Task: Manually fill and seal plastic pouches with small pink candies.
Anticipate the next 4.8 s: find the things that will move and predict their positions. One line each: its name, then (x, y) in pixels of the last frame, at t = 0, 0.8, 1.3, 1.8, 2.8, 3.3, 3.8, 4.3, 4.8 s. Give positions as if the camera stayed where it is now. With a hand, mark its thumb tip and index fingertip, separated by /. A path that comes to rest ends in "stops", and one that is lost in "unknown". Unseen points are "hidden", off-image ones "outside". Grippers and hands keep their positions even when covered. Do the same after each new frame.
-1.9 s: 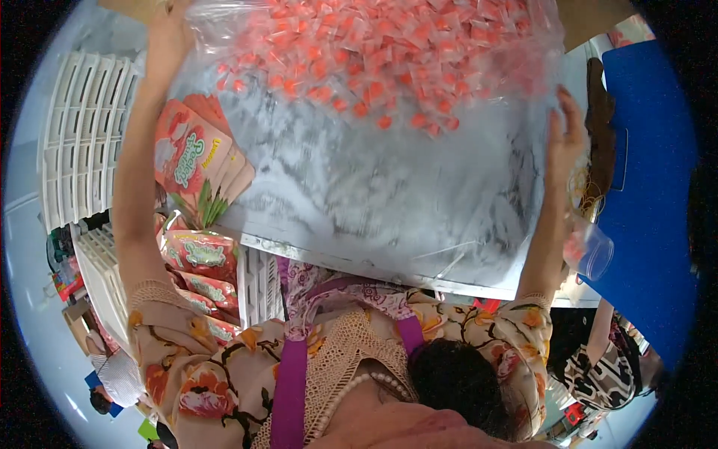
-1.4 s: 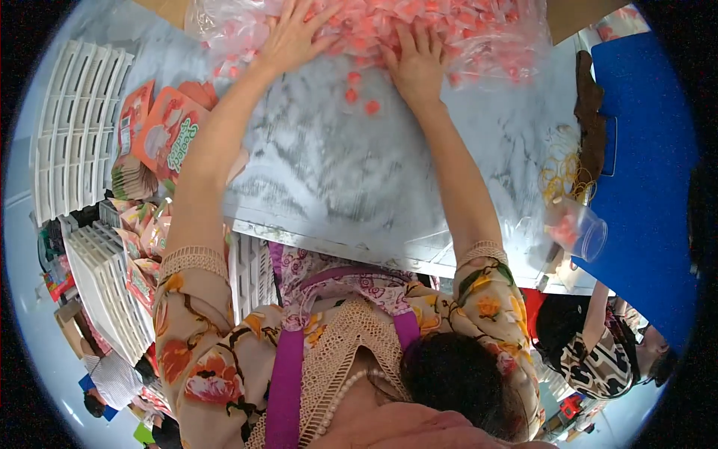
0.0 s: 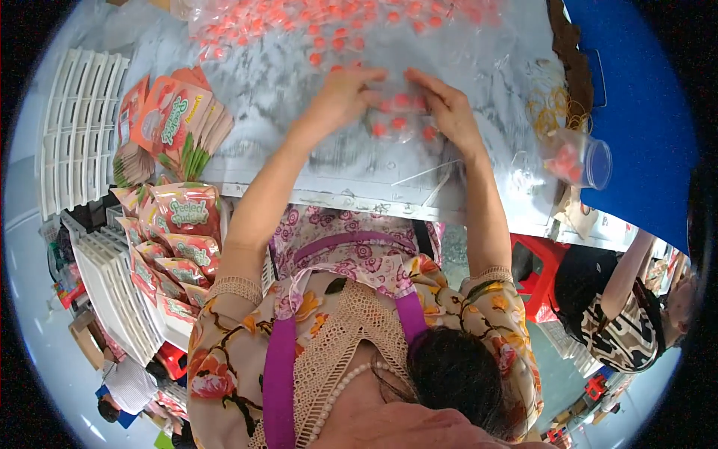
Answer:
handful of wrapped pink candies: (402, 116) (402, 123) (406, 135) stops
handful of wrapped pink candies: (334, 49) (334, 49) (334, 49) (337, 61) (360, 132) (360, 129) (360, 129) (360, 129) (338, 117)
left hand: (369, 91)/(381, 72) (377, 127)/(395, 96) (339, 83)/(346, 56) (317, 69)/(321, 45) (343, 135)/(353, 100) (318, 65)/(322, 39) (309, 58)/(314, 38) (295, 61)/(306, 47) (319, 97)/(333, 77)
right hand: (429, 94)/(412, 72) (454, 87)/(444, 72) (439, 94)/(425, 80) (387, 57)/(365, 42) (400, 96)/(371, 88) (376, 47)/(356, 34) (377, 45)/(359, 31) (399, 23)/(386, 7) (363, 72)/(352, 64)

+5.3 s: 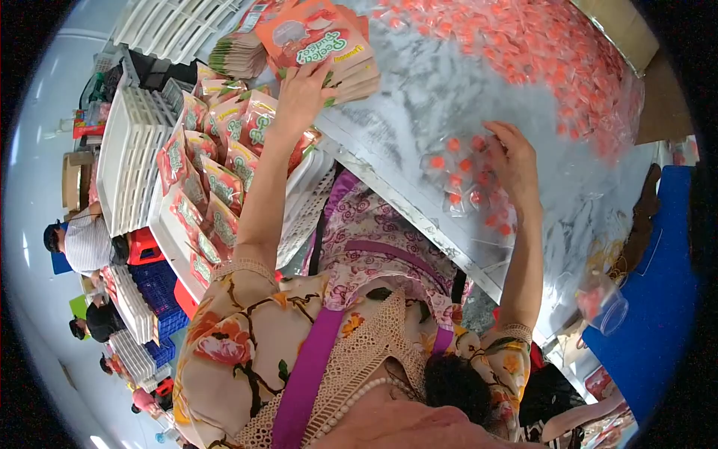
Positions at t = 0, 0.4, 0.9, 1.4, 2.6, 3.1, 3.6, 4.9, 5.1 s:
pink printed candy pouch: (314, 42) (318, 43) (321, 43) (320, 39) (378, 64) (409, 82) (417, 101) (432, 110) (432, 113)
handful of wrapped pink candies: (461, 171) (461, 171) (461, 171) (461, 171) (476, 175) (507, 176) (512, 162) stops
left hand: (330, 86)/(332, 59) (320, 77)/(321, 71) (331, 87)/(311, 85) (323, 71)/(323, 66) (364, 78)/(387, 61) (426, 101)/(450, 84) (457, 114)/(470, 105) (484, 127)/(489, 118) (486, 130)/(493, 121)
right hand: (495, 140)/(489, 123) (430, 133)/(420, 119) (364, 103)/(348, 81) (345, 85)/(336, 75) (434, 164)/(451, 143) (501, 152)/(493, 158) (529, 130)/(513, 132) (507, 145)/(512, 131) (515, 142)/(523, 128)

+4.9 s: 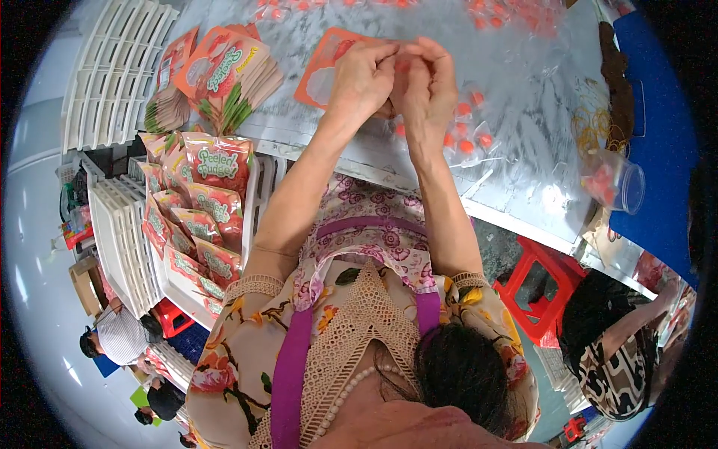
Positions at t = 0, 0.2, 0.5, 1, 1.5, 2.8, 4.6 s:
pink printed candy pouch: (340, 70) (339, 72) (338, 76) (330, 79) (310, 48) (371, 55) (340, 53)
handful of wrapped pink candies: (468, 123) (468, 123) (468, 123) (468, 123) (460, 117) (419, 29) hidden
left hand: (390, 58)/(394, 48) (391, 58)/(396, 48) (389, 65)/(401, 57) (384, 63)/(398, 52) (300, 22)/(324, 6) (372, 32)/(381, 14) (299, 32)/(295, 7)
right hand: (419, 61)/(417, 46) (424, 53)/(426, 36) (411, 46)/(424, 26) (409, 23)/(396, 15) (442, 138)/(473, 83) (458, 5)/(434, 6) (356, 78)/(357, 27)

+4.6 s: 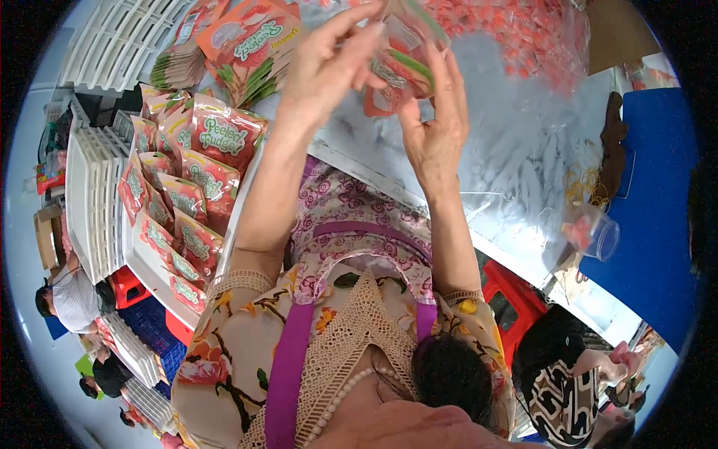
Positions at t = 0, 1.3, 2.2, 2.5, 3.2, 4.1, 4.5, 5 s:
pink printed candy pouch: (402, 65) (360, 99) (341, 117) (307, 121) (195, 180) hidden hidden hidden
left hand: (374, 32)/(372, 5) (341, 70)/(343, 60) (344, 98)/(341, 78) (301, 102)/(299, 85) (164, 180)/(166, 170) (170, 151)/(172, 137) (325, 77)/(332, 67) (421, 141)/(429, 119)
right hand: (404, 92)/(428, 48) (432, 69)/(434, 60) (365, 88)/(384, 77) (336, 89)/(349, 75) (224, 154)/(230, 145) (442, 50)/(443, 35) (513, 110)/(499, 99) (473, 116)/(473, 98)

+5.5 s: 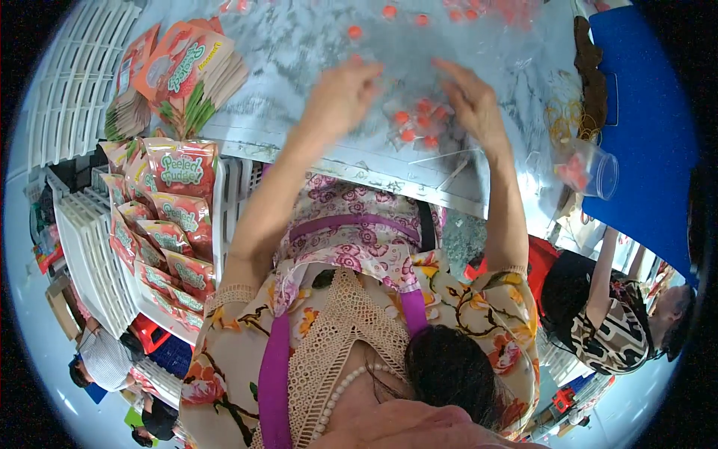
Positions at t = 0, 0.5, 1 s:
left hand: (377, 90)/(383, 72) (313, 33)/(322, 18) (328, 30)/(338, 17)
right hand: (446, 87)/(438, 63) (453, 28)/(440, 3) (451, 40)/(444, 22)

